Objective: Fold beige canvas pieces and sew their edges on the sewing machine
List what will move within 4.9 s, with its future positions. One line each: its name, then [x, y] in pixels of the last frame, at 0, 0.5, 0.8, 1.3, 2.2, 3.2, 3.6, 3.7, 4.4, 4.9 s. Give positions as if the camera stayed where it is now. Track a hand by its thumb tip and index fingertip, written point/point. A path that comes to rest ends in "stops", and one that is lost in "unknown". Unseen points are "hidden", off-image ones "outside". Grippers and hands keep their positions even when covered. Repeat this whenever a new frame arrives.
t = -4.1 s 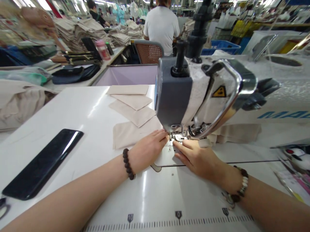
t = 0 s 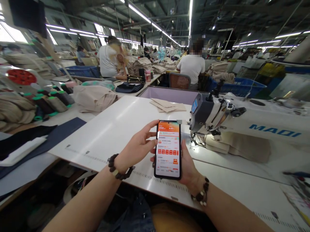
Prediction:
left hand: [160, 140]/[160, 121] [167, 156]/[163, 123] [169, 158]/[165, 125] [165, 151]/[163, 123] [163, 171]/[168, 132] [165, 170]/[168, 132] [166, 152]/[164, 125] [166, 148]/[164, 123] [166, 143]/[163, 122] [166, 141]/[163, 121]
right hand: [181, 139]/[158, 143] [182, 139]/[158, 142] [181, 139]/[162, 138] [182, 139]/[160, 140] [182, 138]/[161, 138] [183, 138]/[161, 138] [183, 136]/[160, 140] [182, 136]/[161, 138] stops

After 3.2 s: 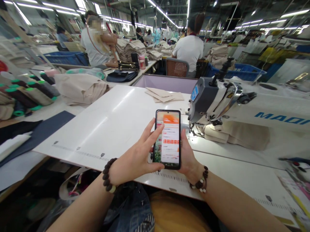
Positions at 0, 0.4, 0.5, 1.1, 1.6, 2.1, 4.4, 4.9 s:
black smartphone: [167, 139] [167, 139] [167, 140] [167, 139] [167, 139] [168, 135] [125, 116] [122, 117]
left hand: [162, 164]/[164, 125] [162, 145]/[160, 116] [163, 141]/[159, 114] [163, 136]/[159, 112] [162, 134]/[158, 112] [169, 151]/[159, 121] [126, 125]/[115, 112] [123, 127]/[122, 123]

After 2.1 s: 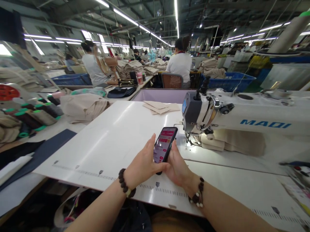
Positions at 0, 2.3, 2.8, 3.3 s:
black smartphone: [164, 147] [124, 130] [121, 131] [121, 132]
left hand: [166, 164]/[155, 133] [125, 140]/[115, 127] [122, 142]/[121, 137] [122, 141]/[120, 135]

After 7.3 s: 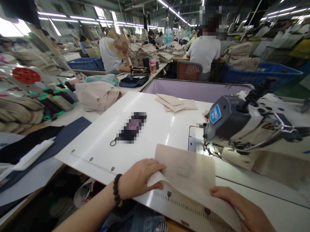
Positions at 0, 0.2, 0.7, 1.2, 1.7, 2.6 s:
beige canvas piece: [186, 177] [193, 171] [195, 172] [194, 173] stops
left hand: [165, 183]/[166, 172] [161, 169]/[168, 171] [164, 165]/[167, 150] [164, 170]/[170, 166] [168, 165]/[170, 161] [169, 163]/[169, 159]
right hand: [221, 205]/[214, 194] [222, 187]/[216, 182] [222, 190]/[215, 179] [221, 190]/[215, 182] [222, 190]/[217, 184] [222, 190]/[216, 187]

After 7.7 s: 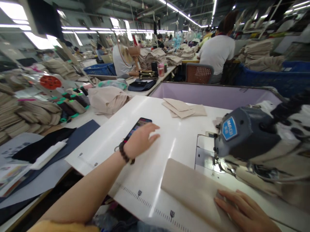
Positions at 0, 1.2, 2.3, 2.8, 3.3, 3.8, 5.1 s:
beige canvas piece: hidden [204, 151] [205, 150] [205, 145] [202, 138] [188, 145] [184, 145]
left hand: [156, 136]/[158, 130] [209, 172]/[211, 164] [210, 170]/[209, 168] [210, 172]/[211, 172] [212, 162]/[211, 164] [211, 180]/[209, 170] [210, 169]/[211, 168]

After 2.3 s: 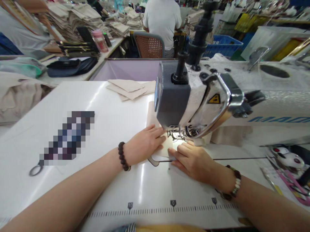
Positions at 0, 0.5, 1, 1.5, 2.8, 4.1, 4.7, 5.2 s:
beige canvas piece: [159, 129] [158, 124] [154, 118] [139, 130] [136, 132] [153, 156] [160, 136] [159, 131]
left hand: [164, 147]/[165, 144] [165, 148]/[167, 147] [166, 138]/[166, 140] [166, 155]/[165, 146] [165, 145]/[167, 144] [136, 142]/[141, 127] [166, 152]/[168, 144] [164, 146]/[167, 138]
right hand: [172, 162]/[170, 152] [171, 155]/[169, 145] [171, 149]/[169, 140] [175, 153]/[173, 148] [172, 150]/[170, 141] [176, 151]/[173, 147] [176, 159]/[175, 156] [174, 152]/[172, 150]

